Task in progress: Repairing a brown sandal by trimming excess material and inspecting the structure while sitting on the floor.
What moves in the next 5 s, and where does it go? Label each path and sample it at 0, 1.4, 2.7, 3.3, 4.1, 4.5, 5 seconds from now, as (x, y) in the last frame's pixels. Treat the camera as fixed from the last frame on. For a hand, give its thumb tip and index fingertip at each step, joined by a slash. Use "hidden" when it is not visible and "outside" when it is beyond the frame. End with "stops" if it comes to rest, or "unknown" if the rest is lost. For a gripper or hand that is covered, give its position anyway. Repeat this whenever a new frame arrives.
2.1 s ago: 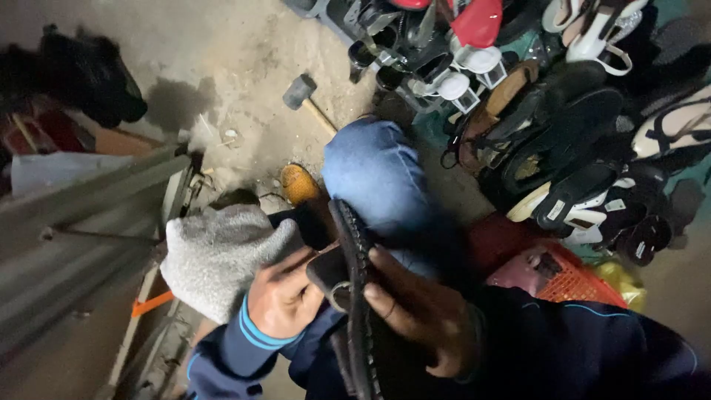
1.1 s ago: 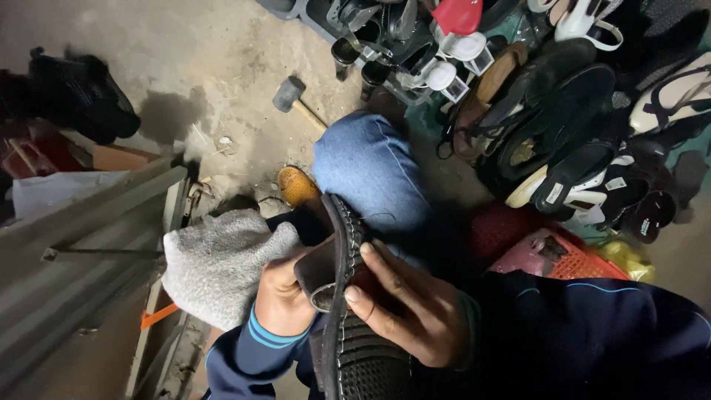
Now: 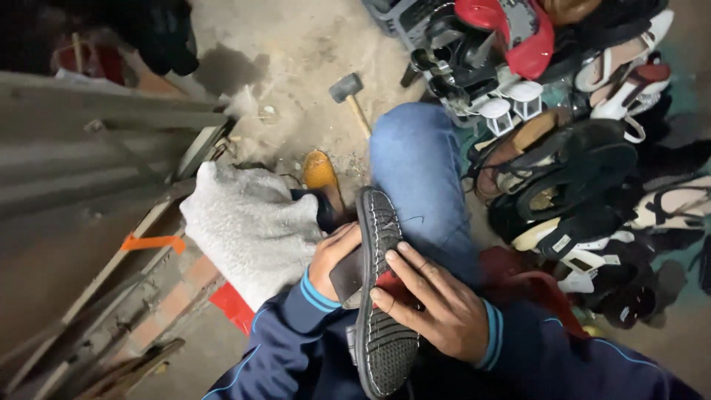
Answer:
brown Nike slide sandal: (380, 291) (339, 305) (331, 212) (332, 211) (338, 214) (339, 218) (327, 217)
stitching awl: hidden hidden (306, 186) (308, 181) (311, 188) (299, 195) (270, 228)
left hand: (382, 269)/(381, 228) (332, 266)/(327, 262) (310, 174)/(310, 193) (316, 170)/(314, 185) (326, 184)/(319, 187) (321, 186)/(301, 193) (296, 223)/(271, 227)
right hand: (400, 307)/(373, 291) (370, 305)/(325, 306) (389, 142)/(385, 123) (358, 175)/(349, 175) (348, 171)/(312, 156) (344, 175)/(303, 157) (341, 204)/(336, 171)

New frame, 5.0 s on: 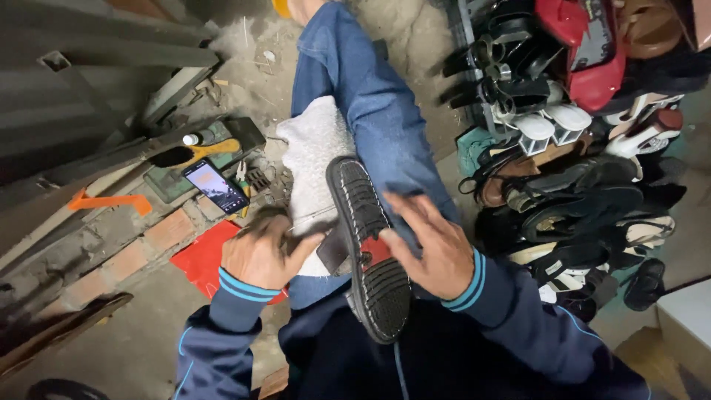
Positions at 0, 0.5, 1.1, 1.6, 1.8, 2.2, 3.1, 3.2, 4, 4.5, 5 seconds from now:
brown Nike slide sandal: (370, 249) (387, 245) (423, 223) (435, 211) (447, 210) (443, 211) (445, 221) (445, 221) (449, 210) (446, 217) (444, 216)
stitching awl: (287, 238) (339, 219) (357, 213) (356, 202) (369, 198) (367, 197) (332, 200) (329, 200) (359, 194) (341, 194) (345, 191)
left hand: (320, 238)/(286, 234) (372, 228)/(334, 210) (361, 217)/(355, 217) (375, 197)/(374, 195) (393, 185)/(396, 170) (387, 189)/(383, 191) (355, 187)/(362, 196) (356, 186)/(360, 185) (375, 193)/(376, 187) (366, 186)/(371, 173) (368, 191)/(374, 171)
right hand: (387, 235)/(388, 198) (432, 275)/(410, 261) (475, 274)/(472, 274) (501, 231)/(488, 232) (504, 223)/(494, 225) (495, 233)/(495, 218) (493, 251)/(490, 232) (494, 247)/(488, 227) (504, 229)/(499, 216) (497, 239)/(491, 222) (491, 234)/(486, 218)

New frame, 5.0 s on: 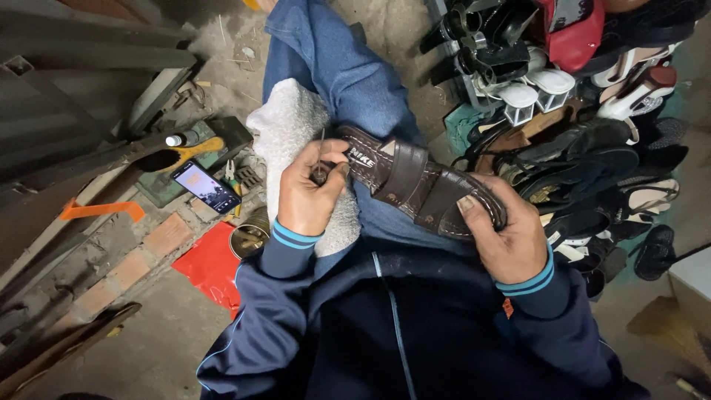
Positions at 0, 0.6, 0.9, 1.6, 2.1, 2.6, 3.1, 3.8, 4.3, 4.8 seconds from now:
brown Nike slide sandal: (419, 184) (417, 183) (415, 181) (401, 165) (401, 166) (406, 166) stops
left hand: (344, 168)/(347, 147) (347, 171)/(353, 152) (350, 169)/(352, 152) (347, 167)/(343, 146) (353, 162)/(349, 147) (344, 154)/(343, 142) (342, 159)/(344, 150) (345, 159)/(344, 142) (346, 158)/(346, 150) (355, 158)/(351, 151)
right hand: (467, 197)/(461, 181) (470, 195)/(466, 179) (463, 201)/(480, 170) (358, 158)/(362, 158) (369, 150)/(370, 155) (359, 151)/(362, 153) (363, 151)/(369, 152) (365, 155)/(363, 144) (363, 150)/(368, 150) (360, 156)/(367, 155)

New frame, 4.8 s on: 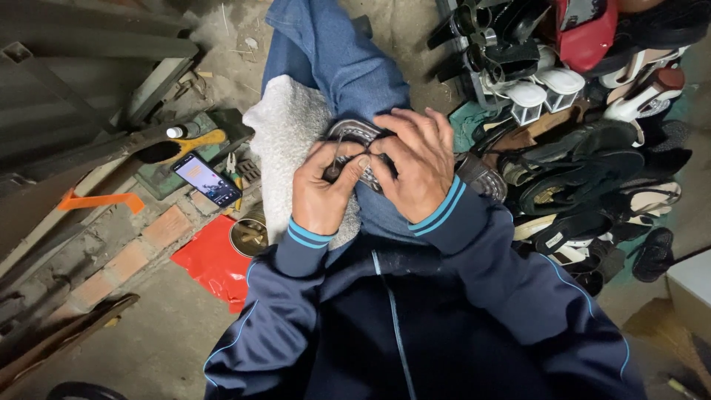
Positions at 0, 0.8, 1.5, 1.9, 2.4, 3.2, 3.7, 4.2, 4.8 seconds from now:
stitching awl: (332, 169) (334, 168) (335, 171) (333, 171) (334, 171) (332, 173) (325, 175) (330, 176) (330, 191)
left hand: (365, 156)/(361, 148) (360, 156)/(361, 152) (362, 160)/(362, 154) (360, 159)/(361, 153) (360, 161)/(362, 153) (357, 162)/(360, 161) (350, 169)/(353, 173) (362, 165)/(364, 162) (350, 176)/(341, 201)
right hand: (369, 153)/(377, 152) (377, 150)/(374, 138) (377, 153)/(367, 137) (379, 153)/(371, 143) (375, 155)/(377, 156) (378, 175)/(379, 166) (377, 153)/(380, 155) (368, 160)/(372, 157) (358, 174)/(366, 135)

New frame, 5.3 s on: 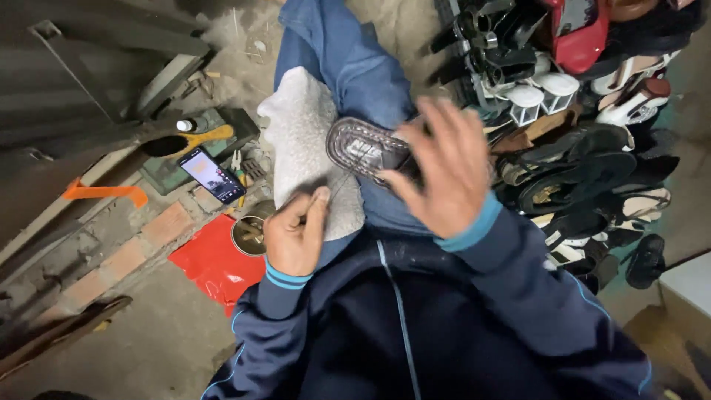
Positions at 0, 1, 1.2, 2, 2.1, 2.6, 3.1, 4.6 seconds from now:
brown Nike slide sandal: (402, 162) (378, 230) (372, 229) (368, 215) (368, 214) (388, 212) (420, 191) (435, 190)
stitching awl: (301, 218) (280, 219) (274, 226) (309, 199) (308, 199) (326, 205) (355, 182) (370, 167)
left hand: (322, 193)/(318, 227) (303, 199)/(278, 235) (300, 208)/(300, 233) (329, 185)/(315, 204) (329, 182)/(314, 203) (343, 191)/(341, 198) (363, 173)/(366, 159) (378, 160)/(377, 153)
right hand: (380, 169)/(398, 126) (406, 317)/(406, 247) (401, 212)/(394, 183) (462, 224)/(471, 240) (467, 222)/(469, 241) (401, 289)/(402, 215) (467, 225)/(463, 235) (475, 221)/(482, 252)

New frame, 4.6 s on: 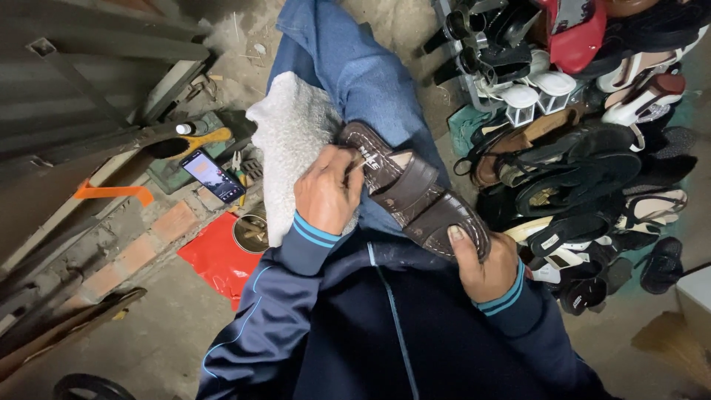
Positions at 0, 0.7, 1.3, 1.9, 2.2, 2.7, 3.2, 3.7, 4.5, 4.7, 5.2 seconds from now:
brown Nike slide sandal: (413, 194) (363, 225) (360, 223) (364, 220) (372, 219) (375, 213) (378, 207) (380, 200) (425, 266) (430, 270) (450, 238)
stitching awl: (350, 170) (316, 199) (315, 197) (320, 190) (339, 184) (329, 192) (337, 192) (341, 184) (344, 254) (345, 253) (319, 255)
left hand: (358, 164)/(357, 157) (336, 186)/(340, 187) (336, 185)/(337, 186) (336, 181)/(335, 186) (340, 186)/(327, 199) (343, 180)/(323, 209) (353, 181)/(331, 206) (354, 169)/(344, 199) (363, 239)/(363, 263) (365, 240)/(368, 257) (341, 243)/(345, 254)
right hand: (452, 226)/(461, 257) (535, 186)/(540, 190) (358, 188)/(364, 185) (380, 329)/(394, 223) (387, 295)/(404, 214) (386, 301)/(397, 214) (393, 287)/(414, 231) (402, 263)/(420, 248) (479, 319)/(469, 309) (484, 323)/(472, 314) (528, 265)/(513, 276)

